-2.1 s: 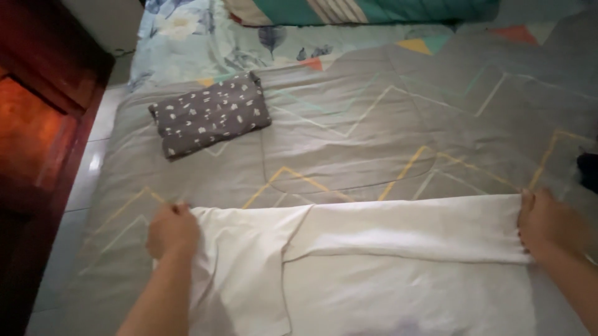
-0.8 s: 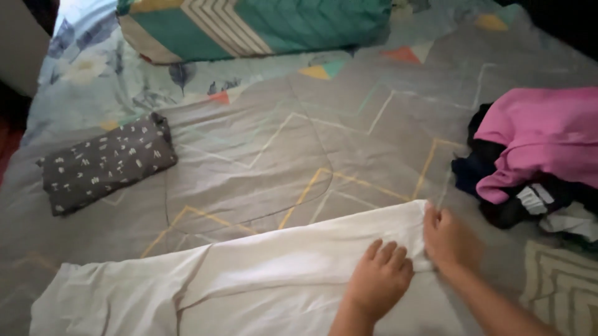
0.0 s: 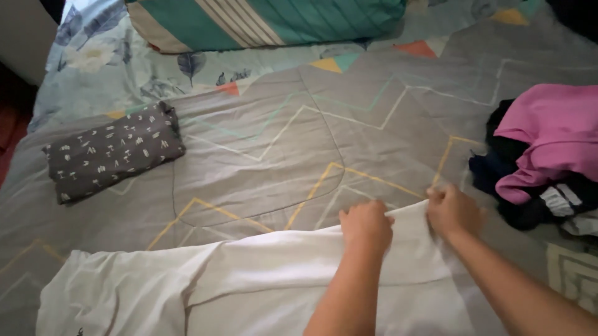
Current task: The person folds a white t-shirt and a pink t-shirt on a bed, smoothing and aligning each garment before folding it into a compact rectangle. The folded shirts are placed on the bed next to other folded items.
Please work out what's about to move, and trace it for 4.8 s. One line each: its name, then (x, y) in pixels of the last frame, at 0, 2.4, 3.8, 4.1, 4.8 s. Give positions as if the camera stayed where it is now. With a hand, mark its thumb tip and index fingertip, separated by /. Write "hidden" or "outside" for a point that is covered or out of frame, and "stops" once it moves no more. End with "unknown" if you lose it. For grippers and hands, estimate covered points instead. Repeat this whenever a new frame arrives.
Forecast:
white Adidas t-shirt: (262, 303) (278, 304) (267, 317) (255, 319) (268, 319)
left hand: (389, 222)/(378, 211) (66, 253)/(70, 256) (89, 314)/(83, 317) outside/(94, 295) (103, 313)/(94, 311)
right hand: (432, 190)/(441, 199) (403, 208)/(442, 202) (197, 284)/(218, 298) (177, 273)/(207, 283) (205, 298)/(216, 292)

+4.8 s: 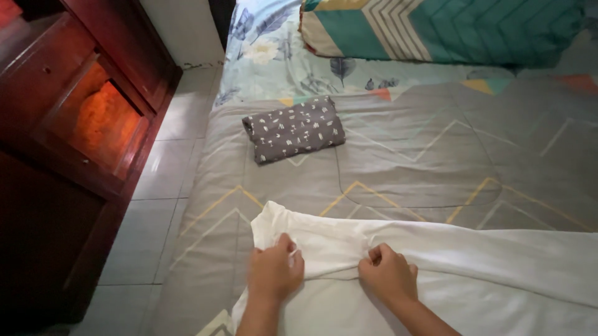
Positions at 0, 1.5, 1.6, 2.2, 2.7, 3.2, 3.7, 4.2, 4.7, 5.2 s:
white Adidas t-shirt: (435, 294) (445, 308) (443, 308) (443, 314) (443, 308) (444, 298) (444, 296) (440, 285) (438, 284) (425, 287)
left hand: (298, 250)/(290, 247) (345, 268)/(335, 242) (389, 313)/(382, 298) outside outside/(356, 331) outside (276, 327)/(278, 324) (290, 258)/(288, 256) (310, 258)/(312, 231) (406, 281)/(395, 272)
right hand: (365, 263)/(371, 262) (510, 323)/(506, 289) outside/(484, 310) outside outside outside outside outside outside outside

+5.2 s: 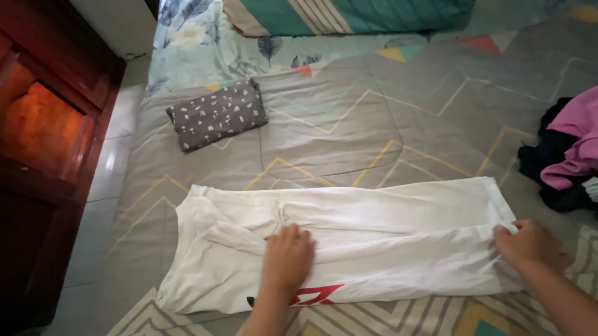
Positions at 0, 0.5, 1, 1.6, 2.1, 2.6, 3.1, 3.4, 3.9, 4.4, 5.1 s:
white Adidas t-shirt: (341, 245) (336, 240) (329, 237) (327, 239) (325, 242) (335, 245) (325, 241) (313, 245) (304, 243) (312, 230) (313, 241)
left hand: (312, 242)/(304, 236) (367, 249)/(357, 242) (405, 236)/(398, 231) (404, 232)/(398, 228) (405, 233)/(400, 228) (399, 243)/(386, 237) (265, 224)/(263, 210) (205, 230)/(200, 210) (205, 223)/(193, 206) (212, 222)/(205, 205) (219, 233)/(217, 206)
right hand: (499, 230)/(518, 226) (499, 231)/(520, 233) (523, 279)/(525, 278) (512, 280)/(516, 278) (510, 286)/(526, 283) (448, 260)/(450, 248) (338, 233)/(334, 224) (232, 232)/(223, 215) (219, 236)/(223, 223) (239, 199)/(252, 190) (258, 186)/(257, 178)

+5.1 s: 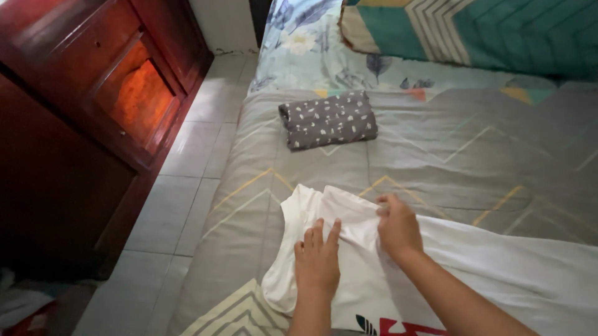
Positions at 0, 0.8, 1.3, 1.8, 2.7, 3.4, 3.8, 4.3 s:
white Adidas t-shirt: (444, 285) (439, 286) (446, 287) (435, 279) (447, 291) (443, 288) (456, 291) (453, 287)
left hand: (332, 248)/(335, 220) (334, 219)/(323, 217) (328, 208)/(321, 209) (354, 246)/(348, 253) (319, 229)/(329, 258) (308, 244)/(301, 252) (350, 236)/(328, 220) (471, 271)/(456, 241)
right hand: (382, 210)/(380, 201) (298, 313)/(301, 299) (364, 239)/(365, 227) (373, 220)/(382, 212) (376, 319)/(359, 294) (391, 256)/(396, 271) (496, 260)/(501, 256) (589, 295)/outside

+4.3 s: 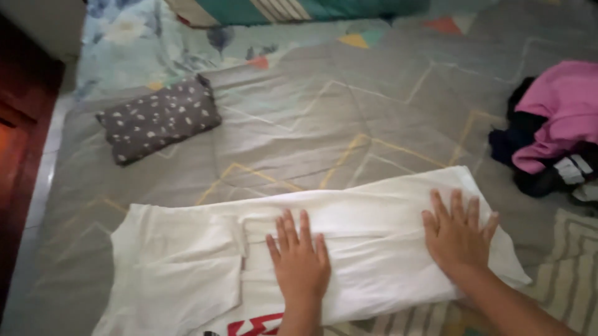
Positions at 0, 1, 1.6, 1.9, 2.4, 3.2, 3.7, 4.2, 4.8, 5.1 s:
white Adidas t-shirt: (313, 254) (292, 262) (258, 268) (244, 265) (246, 266) (248, 269) (253, 264) (203, 282) (182, 284) (172, 281)
left hand: (319, 235)/(301, 210) (390, 213)/(375, 201) (291, 216)/(299, 226) (274, 220)/(271, 224) (303, 221)/(294, 197) (306, 272)/(285, 240) (295, 272)/(275, 245) (246, 248)/(260, 254) (148, 259)/(158, 265) (133, 258)/(129, 265)
right hand: (422, 217)/(432, 192) (431, 196)/(446, 188) (310, 212)/(313, 216) (324, 223)/(324, 198) (316, 224)/(318, 194) (338, 251)/(358, 220) (349, 227)/(374, 224) (265, 217)/(275, 204) (151, 273)/(160, 249) (182, 249)/(187, 214)

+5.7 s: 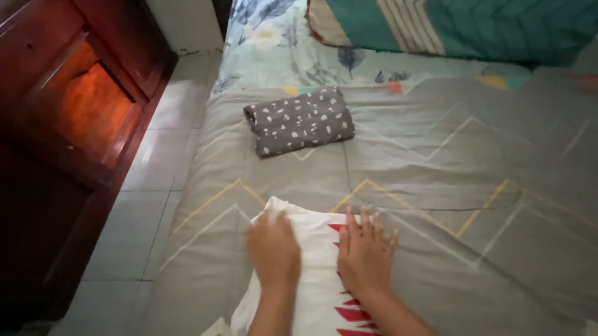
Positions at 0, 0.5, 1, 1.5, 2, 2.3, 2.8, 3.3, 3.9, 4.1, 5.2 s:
white Adidas t-shirt: (318, 278) (317, 274) (320, 276) (314, 277) (320, 253) (330, 227) (345, 229) (391, 151) (398, 136) (397, 131) (401, 126)
left hand: (286, 219)/(281, 214) (275, 209)/(265, 214) (331, 288)/(325, 254) (291, 280)/(234, 271) (260, 238)/(261, 230) (286, 243)/(273, 229) (298, 223)/(293, 233) (337, 114)/(337, 128) (370, 150)/(360, 149) (371, 152)/(355, 145) (394, 158)/(383, 136)
right hand: (340, 234)/(347, 208) (348, 213)/(357, 215) (339, 279)/(346, 246) (310, 304)/(312, 269) (303, 283)/(299, 261) (355, 219)/(337, 219) (404, 227)/(410, 232) (456, 121)/(456, 128) (444, 161)/(450, 166) (446, 150)/(455, 141) (452, 170)/(461, 148)

